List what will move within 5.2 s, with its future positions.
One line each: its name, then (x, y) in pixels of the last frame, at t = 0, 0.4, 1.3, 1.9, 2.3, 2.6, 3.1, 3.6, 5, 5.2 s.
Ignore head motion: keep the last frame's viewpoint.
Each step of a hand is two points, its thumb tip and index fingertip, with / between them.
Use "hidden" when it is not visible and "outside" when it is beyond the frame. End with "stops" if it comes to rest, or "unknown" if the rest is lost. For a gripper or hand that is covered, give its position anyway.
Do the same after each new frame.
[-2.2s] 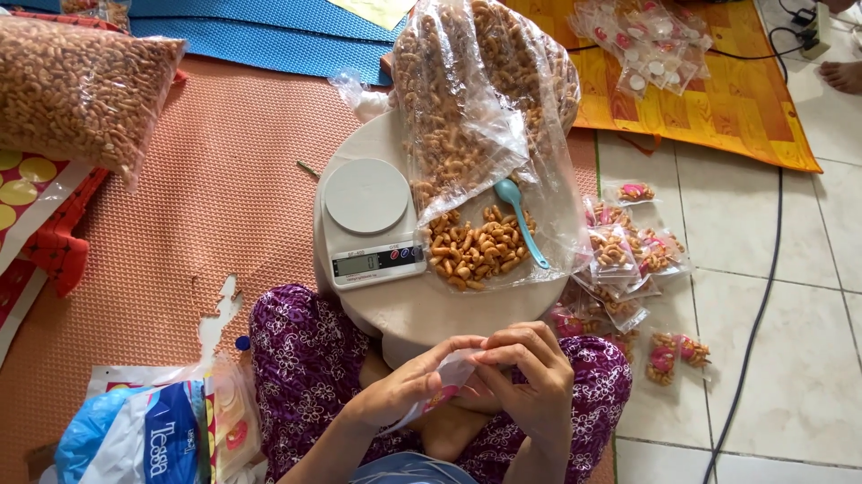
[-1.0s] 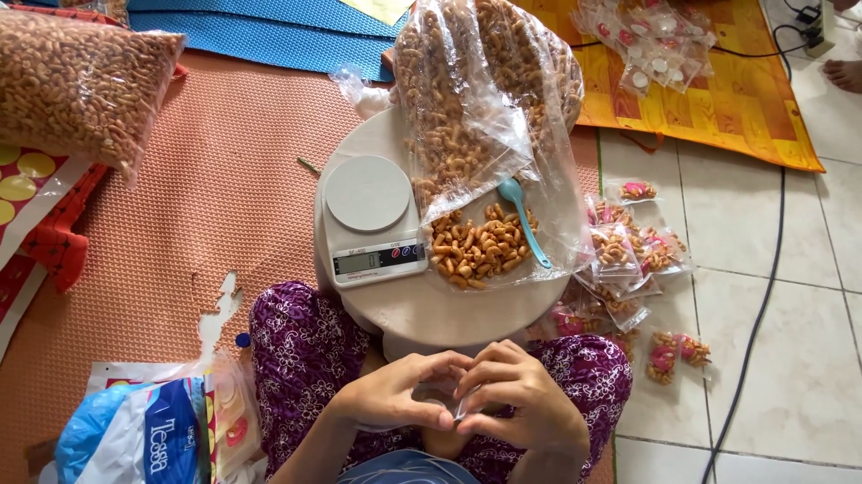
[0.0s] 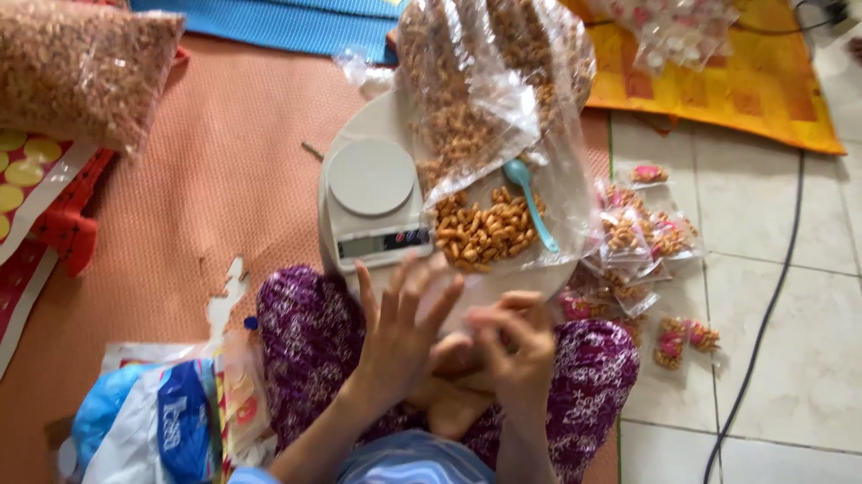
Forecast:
small clear zip bag with pink label: (455, 312) (455, 284) (428, 324) (399, 312) (465, 307) (460, 323) (463, 336) (460, 337) (418, 335) (418, 320)
blue plastic spoon: (529, 200) (529, 200) (529, 200) (529, 200) (529, 200) (529, 200) (529, 200) (529, 200) (544, 161) (517, 130)
left hand: (476, 336)/(456, 282) (452, 328)/(388, 269) (462, 387)/(436, 254) (419, 359)/(438, 251) (478, 377)/(449, 312) (494, 352)/(481, 286) (495, 360)/(472, 284) (481, 364)/(460, 288) (443, 356)/(428, 279) (446, 345)/(429, 278)
right hand: (474, 325)/(474, 321) (515, 307)/(516, 283) (470, 326)/(459, 312) (471, 337)/(453, 311) (510, 332)/(503, 303) (490, 350)/(487, 311) (475, 367)/(472, 339) (507, 320)/(503, 300) (572, 191)/(571, 177) (540, 153)/(533, 147)

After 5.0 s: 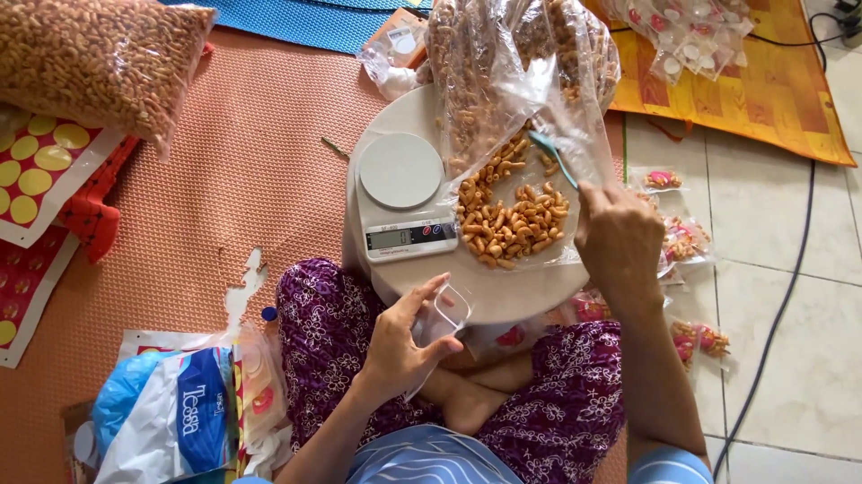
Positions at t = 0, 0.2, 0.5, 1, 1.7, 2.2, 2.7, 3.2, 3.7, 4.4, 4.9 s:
small clear zip bag with pink label: (438, 325) (438, 312) (431, 302) (460, 273) (474, 267) (465, 257) (464, 251) (472, 236) (490, 224) (450, 240) (460, 237)
blue plastic spoon: (559, 161) (532, 132) (515, 143) (580, 178) (570, 164) (570, 158) (563, 169) (558, 170) (575, 169) (575, 202) (605, 211)
left hand: (465, 345)/(446, 273) (467, 335)/(448, 271) (466, 319)/(438, 254) (495, 288)/(457, 224) (513, 282)/(474, 217) (503, 264)/(461, 208) (499, 261)/(457, 204) (516, 243)/(473, 196) (531, 228)/(484, 184) (489, 240)/(441, 196) (496, 239)/(445, 194)
right hand: (585, 191)/(584, 178) (554, 154)/(546, 149) (559, 165)/(543, 158) (606, 208)/(598, 201) (594, 161)/(594, 145) (609, 145)/(603, 134) (601, 153)/(597, 142) (619, 147)/(613, 135) (610, 143)/(600, 127) (614, 208)/(607, 205) (641, 188)/(639, 175)

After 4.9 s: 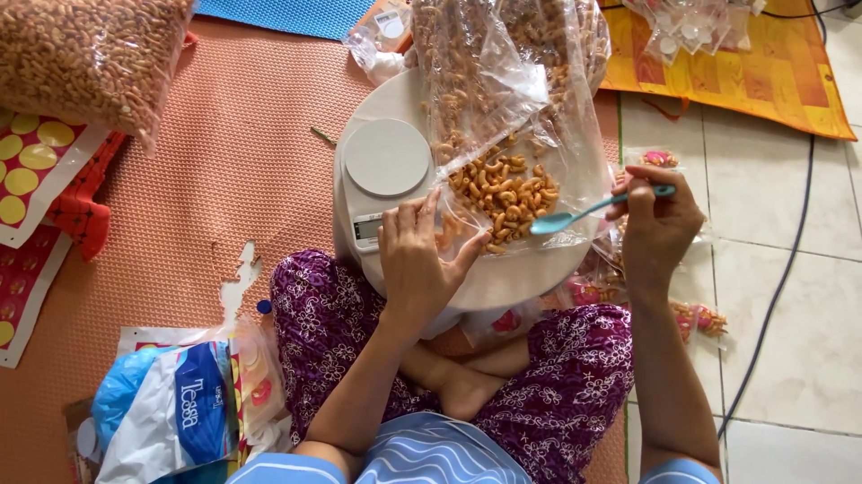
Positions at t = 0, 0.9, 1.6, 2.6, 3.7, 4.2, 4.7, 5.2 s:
small clear zip bag with pink label: (448, 235) (454, 237) (469, 232) (491, 210) (460, 236) (472, 225) (485, 217) (492, 212)
blue plastic spoon: (597, 207) (556, 176) (549, 173) (565, 147) (546, 167) (554, 167) (556, 162) (584, 146)
left hand: (486, 236)/(433, 191) (489, 248)/(441, 197) (503, 242)/(460, 194) (530, 214)/(479, 168) (500, 249)/(447, 199) (513, 240)/(459, 191) (520, 227)/(470, 180) (523, 215)/(472, 170)
right hand: (635, 181)/(634, 168) (605, 164)/(601, 154) (590, 162)/(587, 153) (609, 120)/(607, 84) (591, 156)/(585, 151) (598, 147)/(593, 139) (617, 138)/(614, 127) (643, 100)/(635, 81)

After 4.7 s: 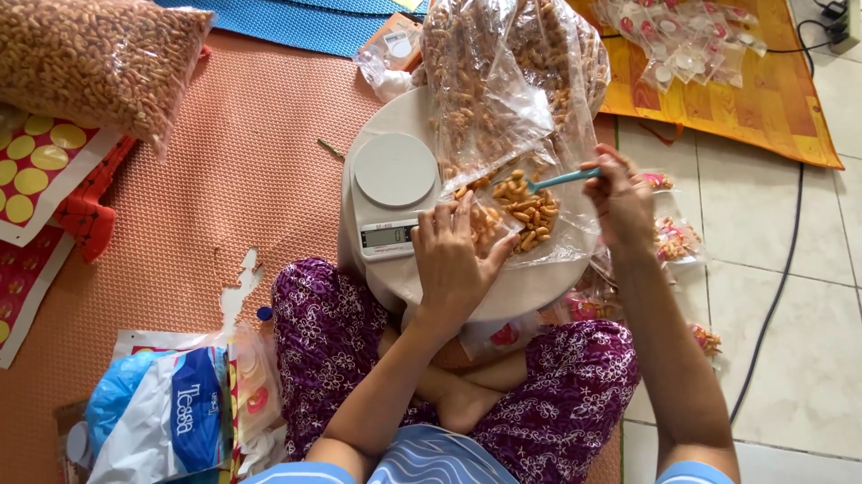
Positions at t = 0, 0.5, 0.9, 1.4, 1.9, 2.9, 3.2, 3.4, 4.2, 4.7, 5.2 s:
small clear zip bag with pink label: (485, 231) (492, 227) (500, 230) (498, 239) (501, 237) (508, 236) (508, 242) (506, 239) (504, 237) (498, 239) (457, 251)
blue plastic spoon: (552, 181) (580, 167) (545, 187) (539, 201) (517, 209) (559, 210) (523, 223) (535, 223) (568, 206) (583, 197) (579, 211)
left hand: (518, 241)/(472, 195) (521, 230)/(474, 187) (543, 243)/(493, 187) (525, 262)/(489, 191) (523, 252)/(498, 193) (541, 259)/(493, 189) (530, 252)/(509, 200) (512, 251)/(500, 193) (529, 260)/(492, 185) (532, 276)/(488, 171) (498, 275)/(434, 194)
right hand: (609, 160)/(606, 150) (634, 126)/(626, 109) (565, 154)/(559, 127) (537, 182)/(535, 147) (511, 192)/(501, 162) (576, 180)/(568, 157) (525, 217)/(511, 183) (531, 235)/(516, 203) (601, 173)/(598, 150) (637, 169)/(637, 152) (621, 199)/(621, 191)

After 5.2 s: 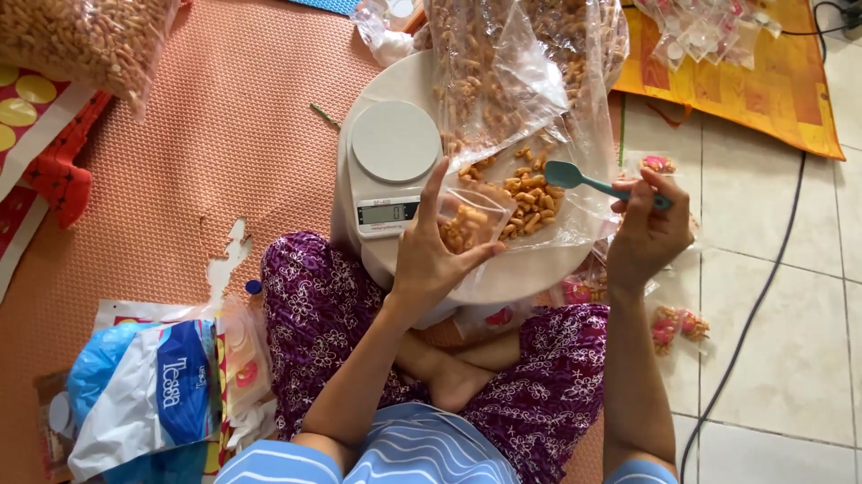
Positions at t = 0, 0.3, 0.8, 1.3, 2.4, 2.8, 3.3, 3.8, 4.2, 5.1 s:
small clear zip bag with pink label: (467, 223) (482, 230) (489, 218) (499, 226) (486, 245) (511, 270) (502, 284) (504, 300) (507, 293) (513, 297)
blue plastic spoon: (601, 187) (569, 176) (551, 168) (602, 176) (571, 176) (556, 182) stops
left hand: (509, 250)/(446, 160) (520, 254)/(468, 166) (513, 241)/(469, 160) (523, 246)/(491, 163) (520, 251)/(469, 173) (532, 276)/(507, 212) (526, 262)/(525, 256) (525, 267)/(517, 269) (531, 281)/(527, 272) (536, 275)/(531, 269)
right hand: (646, 177)/(647, 168) (617, 160)/(617, 150) (613, 160)/(612, 149) (674, 150)/(677, 125) (589, 209)/(582, 199) (525, 267)/(534, 235) (520, 271)/(526, 253) (515, 273)/(515, 271) (530, 277)/(534, 266) (525, 280)/(525, 277)

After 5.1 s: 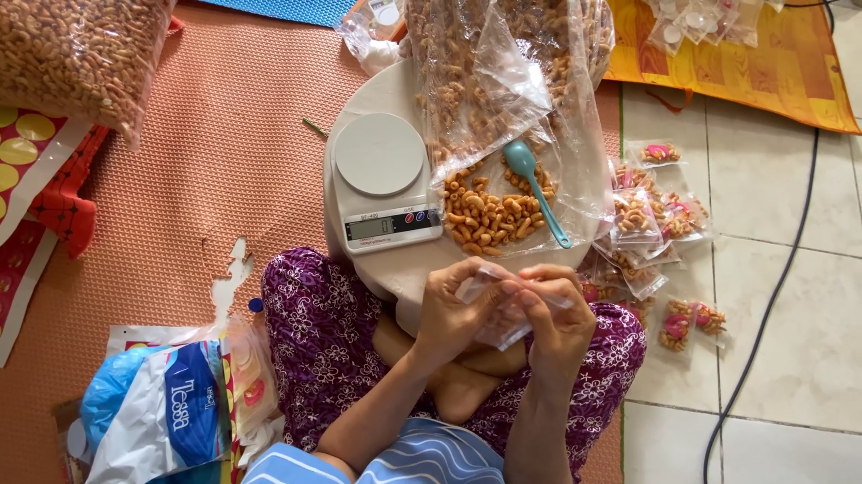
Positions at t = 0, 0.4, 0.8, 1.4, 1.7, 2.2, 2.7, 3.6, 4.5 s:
small clear zip bag with pink label: (504, 309) (506, 313) (507, 324) (509, 324) (504, 334) (492, 329) (489, 335) (349, 173) (371, 164)
left hand: (525, 286)/(520, 280) (511, 282)/(506, 284) (520, 288)/(511, 290) (521, 295)/(512, 295) (518, 289)/(509, 295) (502, 289)/(501, 296) (497, 317)/(489, 311) (336, 249)/(323, 249) (370, 244)/(387, 241)
right hand: (515, 290)/(516, 287) (520, 295)/(520, 295) (519, 298)/(521, 303) (516, 301)/(519, 305) (511, 301)/(513, 305) (502, 311)/(506, 307) (493, 322)/(493, 315) (656, 359)/(654, 359) (681, 310)/(674, 316)

